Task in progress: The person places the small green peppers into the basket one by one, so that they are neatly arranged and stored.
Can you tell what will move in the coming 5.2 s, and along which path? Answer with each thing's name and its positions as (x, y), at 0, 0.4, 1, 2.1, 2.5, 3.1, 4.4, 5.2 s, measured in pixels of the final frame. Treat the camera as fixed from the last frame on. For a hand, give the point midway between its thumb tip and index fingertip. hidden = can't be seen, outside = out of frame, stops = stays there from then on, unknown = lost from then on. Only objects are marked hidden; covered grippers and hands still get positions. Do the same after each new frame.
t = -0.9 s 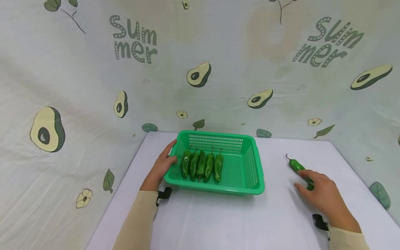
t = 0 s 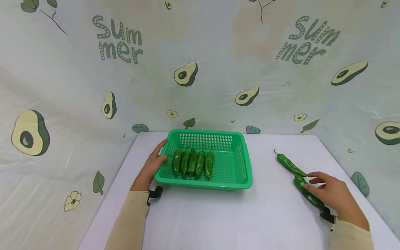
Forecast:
plump dark green pepper: (309, 193) (306, 194) (300, 194) (297, 194) (296, 195) (293, 192) (293, 187) (289, 186)
right hand: (311, 183) (308, 183) (304, 184) (300, 187) (299, 187) (296, 186) (295, 180) (292, 180)

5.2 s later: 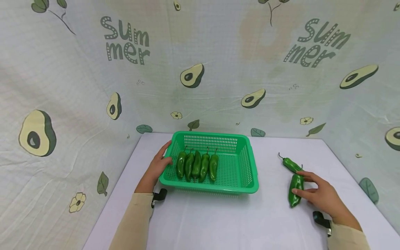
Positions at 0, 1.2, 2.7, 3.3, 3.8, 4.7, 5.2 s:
plump dark green pepper: (296, 190) (291, 188) (262, 159) (237, 150) (217, 155) (209, 161) (209, 163)
right hand: (299, 184) (297, 182) (265, 152) (239, 143) (219, 149) (210, 156) (211, 158)

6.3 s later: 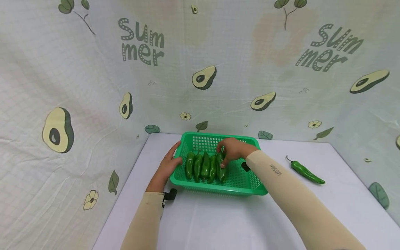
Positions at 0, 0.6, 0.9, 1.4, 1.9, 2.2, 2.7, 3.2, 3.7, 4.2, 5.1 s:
plump dark green pepper: (221, 167) (221, 167) (224, 166) (231, 168) stops
right hand: (220, 161) (221, 160) (225, 159) (231, 160) (232, 163) (232, 163) (233, 162) (236, 159) (249, 156) (277, 164) (314, 174)

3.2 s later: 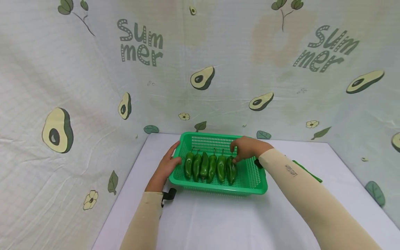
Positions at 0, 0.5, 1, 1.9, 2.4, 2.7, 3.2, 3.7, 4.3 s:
right hand: (235, 159) (247, 156) (274, 164) (311, 174) (319, 175) (322, 175) (319, 174) (306, 167) (300, 166)

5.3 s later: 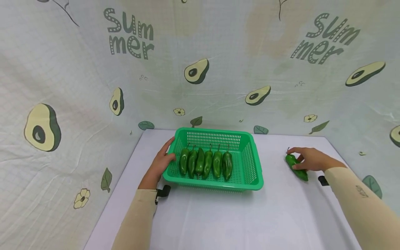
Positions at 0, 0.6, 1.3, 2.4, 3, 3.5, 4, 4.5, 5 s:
long tapered green pepper: (296, 167) (295, 167) (289, 163) (250, 139) (228, 153) (221, 157) (223, 158) (225, 163) (225, 164)
right hand: (294, 164) (293, 163) (289, 157) (251, 133) (227, 145) (219, 151) (223, 153) (224, 157) (223, 158)

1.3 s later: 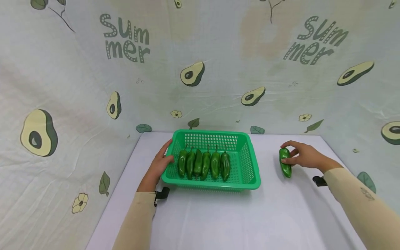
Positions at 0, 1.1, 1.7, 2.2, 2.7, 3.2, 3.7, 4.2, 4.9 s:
long tapered green pepper: (285, 162) (246, 139) (225, 153) (218, 157) (220, 159) (222, 164) stops
right hand: (285, 156) (247, 133) (224, 146) (217, 151) (220, 154) (221, 157) (221, 159) (222, 159) (226, 155)

